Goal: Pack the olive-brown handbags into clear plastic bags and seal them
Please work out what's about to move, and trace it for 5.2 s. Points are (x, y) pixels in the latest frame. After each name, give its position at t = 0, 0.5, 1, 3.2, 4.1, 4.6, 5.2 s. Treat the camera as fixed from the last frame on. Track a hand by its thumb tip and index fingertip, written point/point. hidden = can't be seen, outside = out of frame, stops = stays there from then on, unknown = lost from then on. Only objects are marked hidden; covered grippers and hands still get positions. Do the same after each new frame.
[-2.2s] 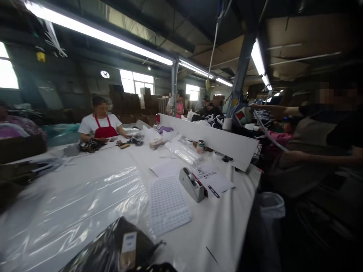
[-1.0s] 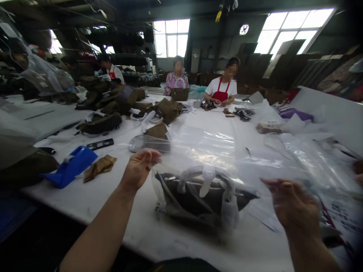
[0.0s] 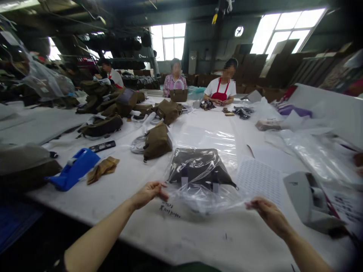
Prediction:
olive-brown handbag: (200, 171) (201, 179) (203, 183) (198, 181) (203, 176) (205, 179) (198, 193)
clear plastic bag: (201, 183) (204, 204) (207, 206) (202, 203) (207, 201) (204, 192) (196, 199)
left hand: (162, 185)/(166, 188) (158, 241)/(162, 242) (199, 187)/(197, 188) (198, 197)/(192, 184) (199, 187)/(201, 177) (184, 228)/(189, 232) (202, 217)/(197, 199)
right hand: (258, 199)/(252, 202) outside/(204, 233) (195, 242)/(197, 248) (283, 213)/(289, 226) (249, 227)/(235, 233) (237, 217)/(231, 213) (214, 219)/(216, 210)

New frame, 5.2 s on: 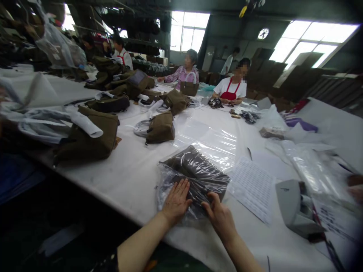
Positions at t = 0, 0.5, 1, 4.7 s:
olive-brown handbag: (160, 128) (160, 128) (160, 128) (198, 161)
left hand: (194, 200)/(192, 183) (188, 194)/(190, 180) (189, 194)/(191, 180) (207, 115)/(206, 117)
right hand: (206, 202)/(208, 196) (348, 225)/(354, 227) (305, 218)/(308, 229) (237, 178)/(246, 160)

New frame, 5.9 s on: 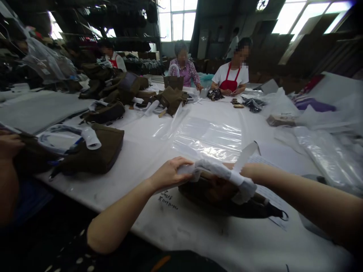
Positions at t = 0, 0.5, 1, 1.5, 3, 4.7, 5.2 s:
olive-brown handbag: (227, 195) (210, 221) (216, 229) (207, 222) (203, 200) hidden (201, 187)
clear plastic bag: (171, 122) (171, 122) (171, 122) (171, 122) (171, 122) (181, 126) (193, 148)
left hand: (192, 176)/(196, 165) (160, 236)/(165, 212) (151, 184)/(166, 181) (184, 190)/(184, 185) (204, 196)/(203, 179) (175, 131)/(176, 133) (186, 168)/(187, 155)
right hand: (221, 183)/(219, 177) (244, 206)/(237, 204) (230, 202)/(226, 203) (239, 218)/(239, 205) (203, 197)/(206, 183) (212, 151)/(213, 147) (210, 149)/(210, 150)

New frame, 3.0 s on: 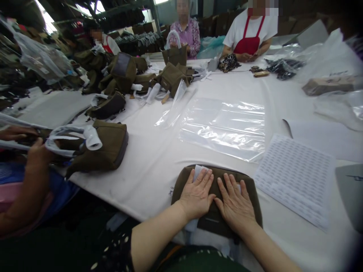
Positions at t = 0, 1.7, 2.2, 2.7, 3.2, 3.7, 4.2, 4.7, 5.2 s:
olive-brown handbag: (216, 200) hidden (215, 182) stops
clear plastic bag: (175, 107) (184, 113) (201, 139) (199, 137) (204, 135) (206, 141) (214, 134) (213, 132) (214, 128)
left hand: (217, 196)/(215, 177) (179, 120)/(180, 122) (195, 161)/(195, 146) (194, 169)/(201, 154) (195, 169)/(202, 156) (190, 168)/(198, 153) (181, 172)/(183, 159) (181, 158)/(182, 159) (177, 142)/(176, 143)
right hand: (216, 197)/(218, 180) (225, 139)/(226, 134) (222, 137)/(222, 137) (212, 160)/(198, 156) (219, 162)/(200, 157) (236, 159)/(230, 159) (233, 167)/(233, 167) (241, 170)/(237, 167) (249, 161)/(244, 160)

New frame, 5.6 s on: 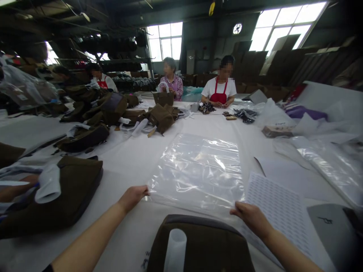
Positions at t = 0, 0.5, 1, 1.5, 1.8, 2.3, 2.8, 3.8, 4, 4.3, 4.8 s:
olive-brown handbag: (201, 246) (201, 246) (201, 246) (201, 246) (201, 246) (201, 246) (201, 246) outside outside outside outside
clear plastic bag: (197, 172) (184, 174) (170, 190) (185, 180) (188, 179) (192, 177) (195, 176) (203, 190) (201, 196) (204, 224) (204, 239)
left hand: (148, 192)/(146, 195) (197, 199)/(200, 183) (188, 228)/(191, 232) (164, 193)/(165, 196) (156, 181)/(163, 179) (160, 202)/(155, 203) (159, 205)/(155, 209) (158, 211)/(160, 206) unknown
right hand: (232, 211)/(238, 217) (197, 190)/(198, 191) (194, 202)/(195, 206) (224, 200)/(222, 204) (217, 210)/(215, 212) (237, 204)/(233, 206) (224, 208)/(232, 211) (265, 250)/(249, 229) outside/(252, 247) outside outside/(153, 267)

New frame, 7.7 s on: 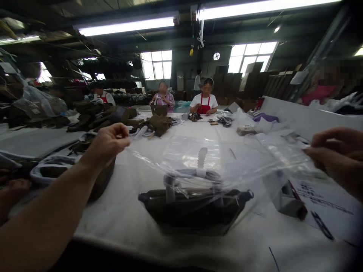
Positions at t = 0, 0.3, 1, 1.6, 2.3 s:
olive-brown handbag: (194, 208) (192, 193) (187, 191) (179, 184) (180, 179)
clear plastic bag: (204, 178) (200, 169) (187, 173) (181, 167) (182, 165)
left hand: (129, 142)/(128, 139) (132, 140)/(131, 142) (137, 144)/(152, 144) (132, 143)/(136, 147) (143, 140)/(144, 144)

